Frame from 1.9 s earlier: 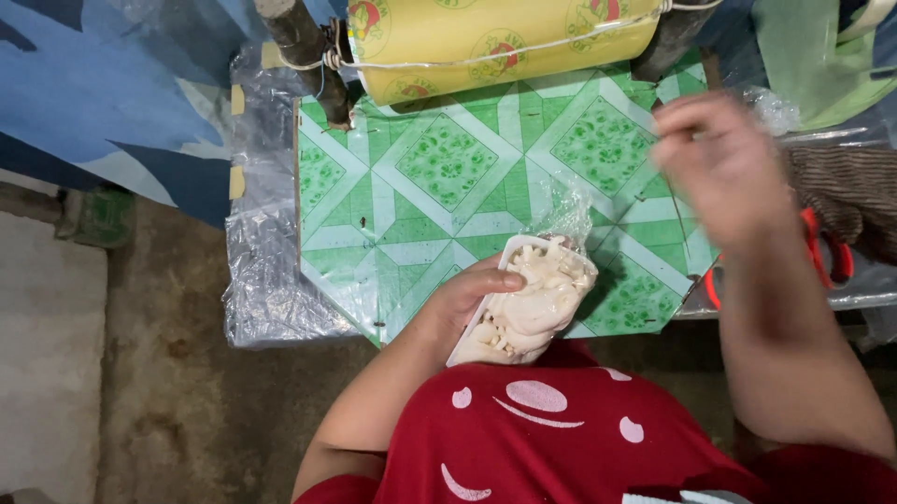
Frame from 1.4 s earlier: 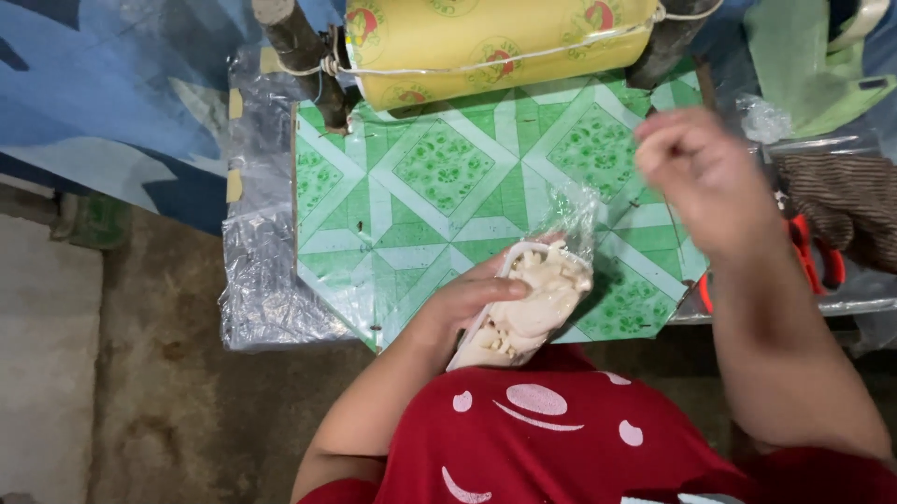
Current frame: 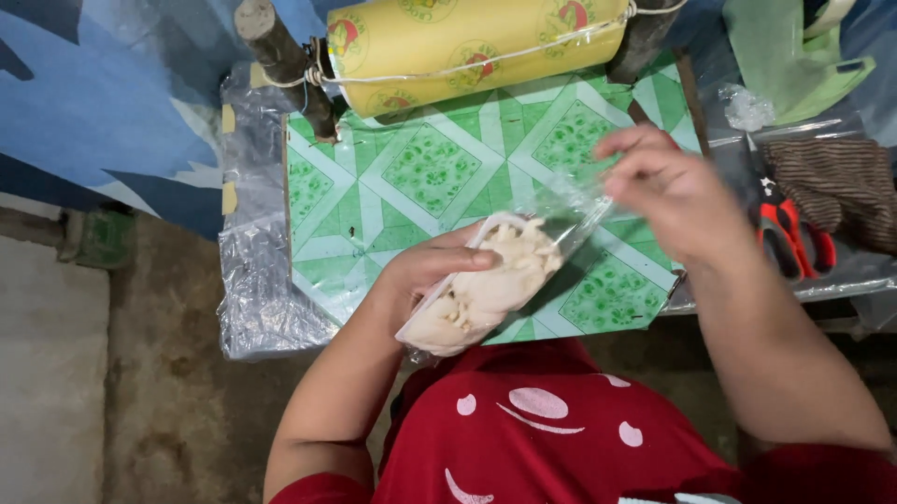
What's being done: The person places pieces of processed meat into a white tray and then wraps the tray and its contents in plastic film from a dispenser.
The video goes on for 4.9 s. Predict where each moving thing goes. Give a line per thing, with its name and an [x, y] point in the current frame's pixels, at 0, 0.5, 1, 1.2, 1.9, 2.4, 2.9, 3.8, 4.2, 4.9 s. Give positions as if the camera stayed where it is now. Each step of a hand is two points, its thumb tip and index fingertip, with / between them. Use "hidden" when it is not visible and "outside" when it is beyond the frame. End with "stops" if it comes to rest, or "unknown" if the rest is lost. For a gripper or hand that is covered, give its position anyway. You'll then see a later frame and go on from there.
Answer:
white tray of pale food in plastic film: [481, 284] [472, 301] [466, 308] [469, 309] [459, 310] [469, 291] [458, 296] [445, 300] [452, 305] [430, 315]
left hand: [495, 261]/[533, 229] [486, 289]/[537, 237] [488, 308]/[531, 254] [492, 307]/[531, 253] [491, 312]/[523, 245] [496, 281]/[514, 232] [477, 294]/[515, 239] [474, 295]/[502, 243] [476, 305]/[512, 247] [458, 326]/[491, 256]
right hand: [600, 201]/[602, 208] [613, 265]/[612, 255] [669, 249]/[685, 258] [636, 236]/[593, 184] [644, 175]/[625, 171] [620, 164]/[608, 174] [653, 158]/[651, 144] [576, 224]/[587, 231] [591, 239]/[598, 232] [628, 203]/[636, 205]

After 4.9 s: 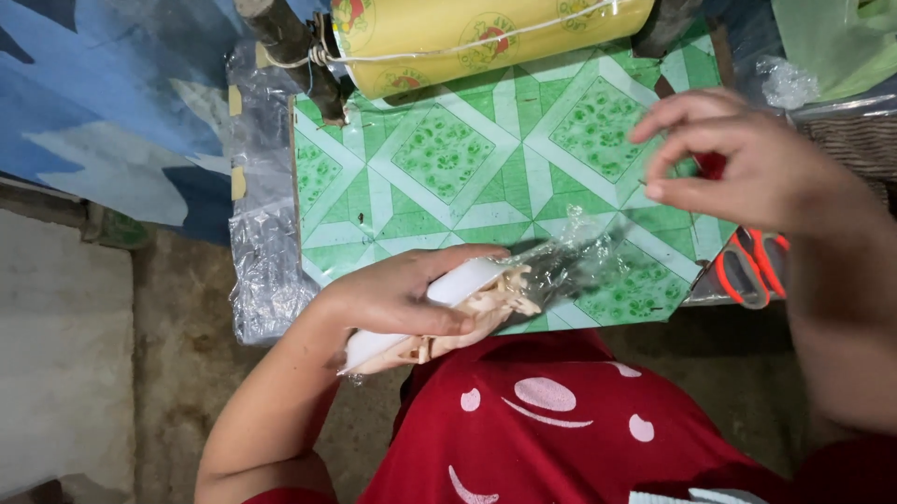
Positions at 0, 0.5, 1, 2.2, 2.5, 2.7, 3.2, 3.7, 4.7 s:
white tray of pale food in plastic film: [440, 314] [439, 314] [440, 322] [453, 340] [450, 342] [444, 321] [437, 300] [415, 313] [416, 329]
left hand: [468, 325]/[504, 251] [463, 327]/[498, 263] [460, 335]/[496, 262] [484, 347]/[520, 264] [476, 343]/[513, 269] [461, 319]/[502, 254] [433, 277]/[482, 252] [421, 276]/[471, 282] [450, 322]/[483, 251]
right hand: [652, 196]/[660, 199] [648, 159]/[633, 167] [614, 215]/[579, 211] [541, 271]/[553, 288] [537, 246]/[554, 262] [612, 165]/[595, 169] [598, 168]/[595, 175] [648, 192]/[636, 213] [568, 241]/[556, 252]

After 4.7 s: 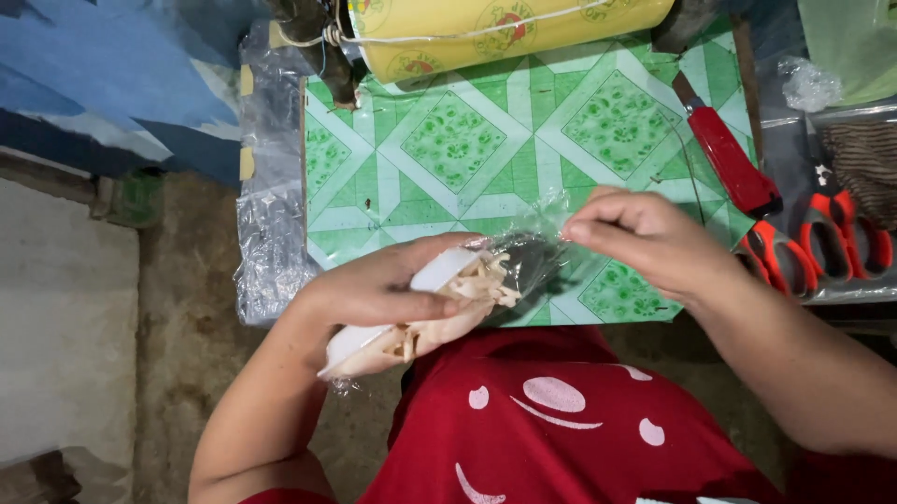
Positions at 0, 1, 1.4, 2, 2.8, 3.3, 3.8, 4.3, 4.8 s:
white tray of pale food in plastic film: [418, 314] [457, 293] [475, 287] [478, 284] [479, 280] [480, 271] [483, 276] [484, 272] [499, 288]
left hand: [452, 307]/[488, 239] [469, 273]/[506, 219] [482, 270]/[536, 222] [478, 264]/[537, 223] [476, 258]/[538, 218] [479, 250]/[544, 229] [478, 252]/[533, 230] [473, 255]/[535, 232] [523, 297]/[534, 215]
right hand: [576, 233]/[563, 243] [654, 166]/[630, 146] [575, 242]/[557, 232] [589, 257]/[550, 232] [576, 274]/[539, 243] [608, 245]/[568, 234] [597, 260]/[606, 245] [674, 187]/[638, 133] [615, 173]/[615, 197]

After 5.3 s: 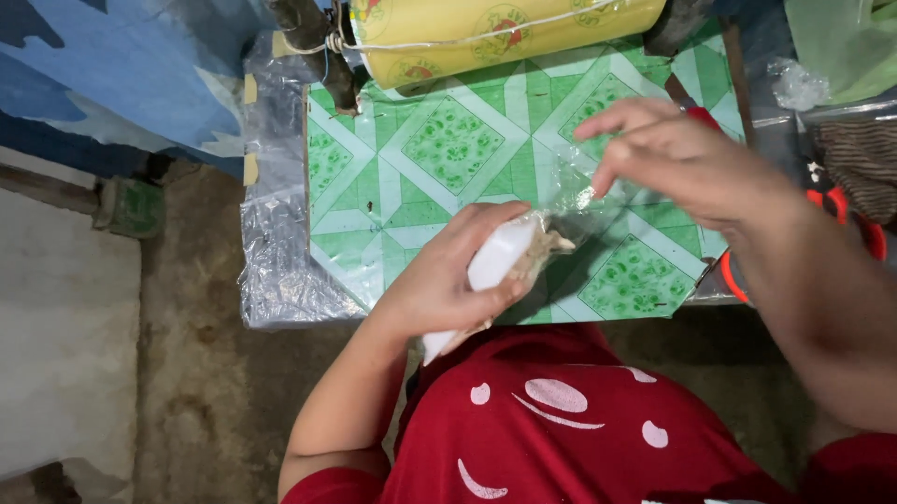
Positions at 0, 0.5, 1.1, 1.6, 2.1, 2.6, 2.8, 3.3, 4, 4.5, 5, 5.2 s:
white tray of pale food in plastic film: [493, 280] [492, 278] [491, 282] [473, 271] [493, 271] [501, 280] [504, 284] [509, 285] [513, 285] [523, 300] [511, 287] [516, 293]
left hand: [513, 289]/[529, 211] [505, 268]/[525, 204] [494, 267]/[532, 216] [456, 246]/[512, 240] [479, 237]/[514, 197] [492, 265]/[519, 213] [502, 271]/[521, 219] [503, 271]/[545, 221] [499, 269]/[542, 213] [511, 300]/[550, 239] [500, 281]/[532, 229] [508, 291]/[536, 232]
right hand: [612, 144]/[601, 187] [609, 116]/[581, 82] [584, 143]/[551, 164] [586, 185]/[569, 164] [540, 219]/[535, 202] [520, 226]/[519, 217] [521, 248]/[526, 222] [610, 122]/[625, 130] [597, 126]/[554, 133] [569, 134]/[591, 181] [543, 212]/[527, 205] [522, 238]/[528, 222]

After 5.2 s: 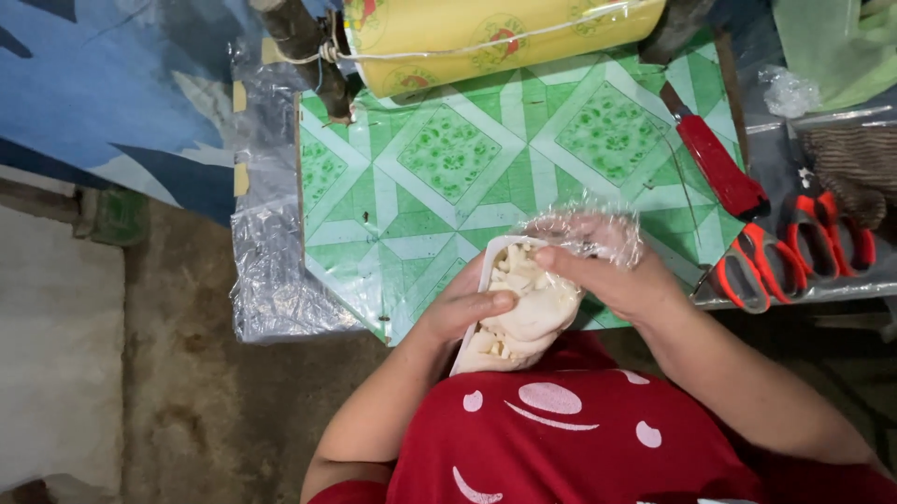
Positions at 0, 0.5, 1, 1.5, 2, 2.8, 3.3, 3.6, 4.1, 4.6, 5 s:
white tray of pale food in plastic film: [520, 305] [525, 300] [542, 320] [526, 295] [525, 291] [516, 289] [536, 296] [539, 301] [548, 310] [552, 318] [557, 326]
left hand: [513, 303]/[538, 243] [527, 275]/[546, 241] [530, 311]/[573, 273] [510, 270]/[558, 250] [518, 262]/[556, 244] [518, 261]/[545, 245] [520, 250]/[542, 238] [521, 261]/[538, 240] [545, 290]/[562, 250] [548, 310]/[584, 262] [583, 309]/[595, 289]
right hand: [525, 250]/[530, 232] [556, 232]/[565, 190] [615, 152]/[608, 187] [636, 182]/[608, 200] [613, 216]/[616, 223] [580, 206]/[591, 226] [615, 163]/[576, 176] [579, 140]/[579, 150] [587, 131]/[585, 152] [616, 130]/[624, 155] [610, 171]/[620, 202]

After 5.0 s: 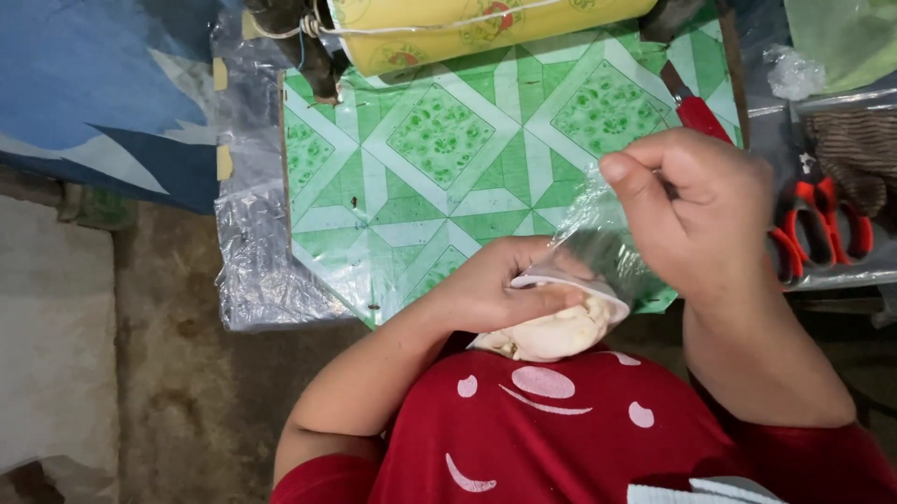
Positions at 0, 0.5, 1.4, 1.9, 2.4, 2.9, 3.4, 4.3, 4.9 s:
white tray of pale food in plastic film: [552, 319] [555, 324] [565, 322] [563, 320] [557, 293] [554, 255] [566, 264] [415, 225] [462, 269]
left hand: [580, 301]/[592, 281] [563, 317]/[600, 292] [562, 327]/[584, 287] [558, 280]/[561, 231] [538, 266]/[551, 283] [468, 218]/[508, 235] [464, 252]/[473, 214] [333, 228]/[400, 188] [432, 260]/[443, 216]
right hand: [612, 158]/[621, 191] [643, 136]/[646, 159] [585, 199]/[591, 216] [547, 270]/[546, 258] [628, 299]/[621, 270] [608, 187]/[587, 203] [640, 247]/[634, 236] [483, 251]/[476, 219] [461, 214]/[440, 224]

